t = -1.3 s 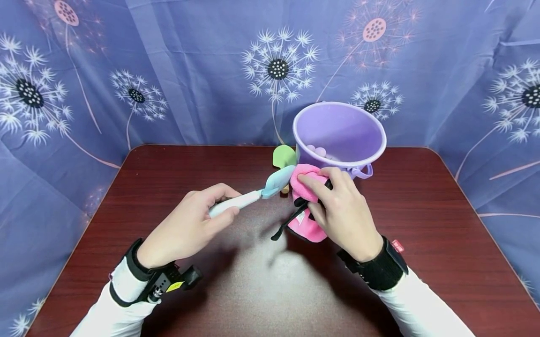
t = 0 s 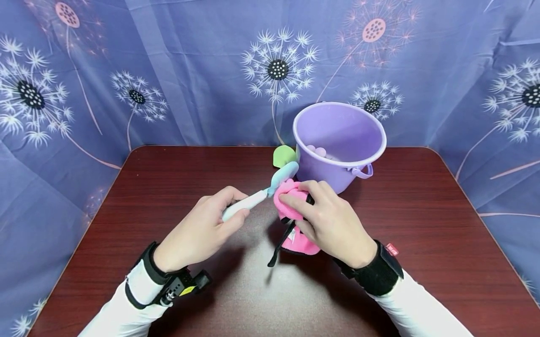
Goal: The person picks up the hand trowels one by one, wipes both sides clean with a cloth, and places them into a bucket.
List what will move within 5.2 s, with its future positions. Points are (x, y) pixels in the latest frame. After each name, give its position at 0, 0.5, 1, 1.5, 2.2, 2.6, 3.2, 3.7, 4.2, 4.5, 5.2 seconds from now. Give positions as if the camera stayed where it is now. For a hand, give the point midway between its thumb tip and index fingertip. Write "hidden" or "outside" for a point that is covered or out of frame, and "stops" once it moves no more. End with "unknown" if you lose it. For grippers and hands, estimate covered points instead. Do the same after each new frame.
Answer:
blue trowel with white handle: (267, 193) (264, 189) (261, 182) (272, 149) (304, 125) (312, 117) (322, 135) (324, 148) (319, 147) (316, 147) (309, 146)
pink cloth with black trim: (294, 215) (294, 217) (299, 214) (300, 220) (301, 225) stops
left hand: (250, 211) (247, 209) (244, 199) (253, 162) (288, 130) (305, 119) (317, 135) (321, 145) (318, 144) (321, 133) (282, 123)
right hand: (292, 207) (291, 211) (297, 206) (297, 214) (296, 218) (296, 220) (294, 222) (295, 222) (295, 221) stops

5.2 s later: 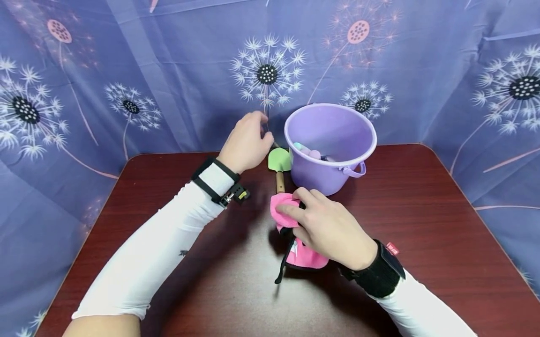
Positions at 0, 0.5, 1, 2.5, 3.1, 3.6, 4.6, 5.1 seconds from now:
green trowel with wooden handle: (279, 172) (279, 172) (279, 171) (257, 165) (232, 164) (238, 186) (251, 198) (244, 193)
pink cloth with black trim: (294, 228) (294, 229) (294, 230) (295, 226) (290, 218) (286, 212) (286, 211) (298, 200)
left hand: (272, 126) (273, 167) (283, 180) (256, 174) (230, 175) (238, 196) (251, 212) (245, 209)
right hand: (291, 220) (292, 222) (293, 223) (293, 218) (289, 210) (287, 208) (283, 204) (297, 190)

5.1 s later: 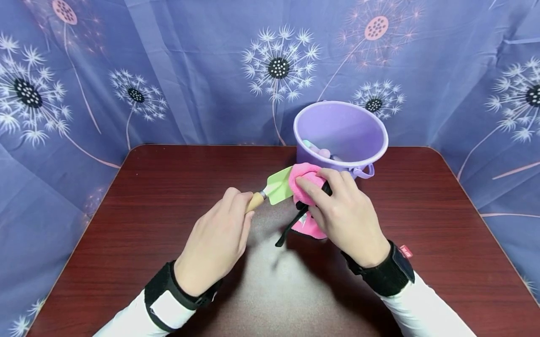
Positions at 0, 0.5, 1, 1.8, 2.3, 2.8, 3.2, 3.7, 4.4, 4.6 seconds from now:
pink cloth with black trim: (308, 199) (314, 195) (306, 200) (291, 214) (289, 214) (297, 208) (305, 200) (310, 195) (301, 207) (297, 213)
right hand: (307, 190) (317, 185) (304, 193) (288, 211) (288, 213) (295, 206) (305, 194) (313, 188) (300, 201) (294, 208)

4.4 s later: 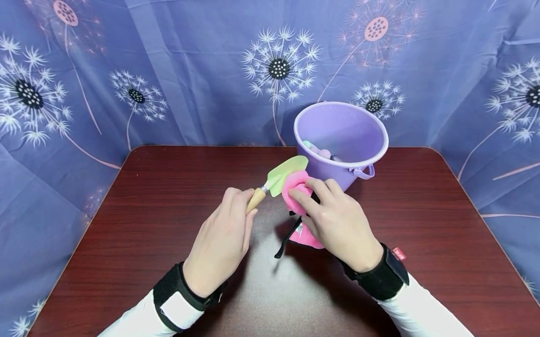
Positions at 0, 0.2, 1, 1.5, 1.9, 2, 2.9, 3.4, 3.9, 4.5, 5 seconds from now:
green trowel with wooden handle: (265, 189) (266, 190) (267, 191) (268, 192) (266, 192) (266, 192) (268, 193) (271, 198) (273, 200) (270, 198) (270, 196)
pink cloth with black trim: (301, 208) (297, 213) (293, 220) (296, 218) (304, 209) (306, 208) (314, 202) (307, 207) (296, 213) (293, 218) (300, 212)
left hand: (257, 202) (258, 203) (260, 205) (259, 205) (258, 205) (257, 205) (258, 206) (261, 210) stops
right hand: (301, 201) (295, 208) (292, 215) (297, 205) (307, 194) (308, 192) (317, 186) (308, 194) (293, 209) (290, 214) (298, 206)

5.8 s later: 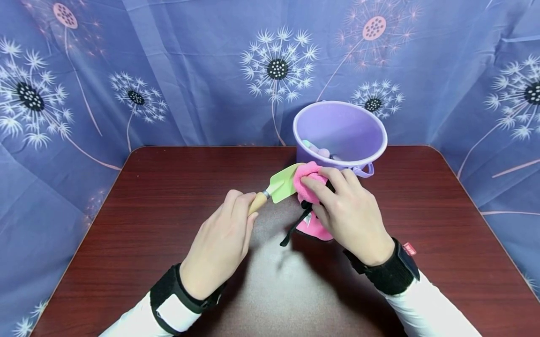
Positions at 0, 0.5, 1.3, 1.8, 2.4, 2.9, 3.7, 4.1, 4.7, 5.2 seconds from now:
green trowel with wooden handle: (267, 194) (267, 192) (264, 187) (253, 181) (247, 181) (251, 187) (266, 205) (265, 206) (261, 205) (260, 204)
pink cloth with black trim: (312, 199) (315, 199) (297, 214) (296, 216) (303, 211) (299, 216) (294, 219) (300, 211) (311, 204) (314, 202)
left hand: (257, 206) (256, 205) (255, 200) (246, 193) (239, 192) (239, 198) (250, 217) (252, 216) (247, 215) (242, 217)
right hand: (312, 188) (316, 186) (296, 206) (295, 211) (304, 204) (298, 212) (289, 214) (298, 203) (311, 192) (316, 189)

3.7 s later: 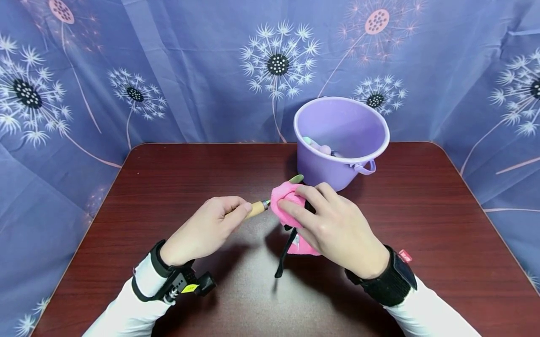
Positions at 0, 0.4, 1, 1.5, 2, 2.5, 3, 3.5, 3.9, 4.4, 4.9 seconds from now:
pink cloth with black trim: (294, 217) (301, 209) (312, 202) (315, 201) (310, 203) (300, 209) (294, 215) (292, 218) (300, 211) (311, 201) (316, 198)
right hand: (290, 212) (299, 201) (312, 190) (317, 187) (309, 193) (296, 205) (290, 211) (287, 215) (294, 204) (307, 192) (317, 185)

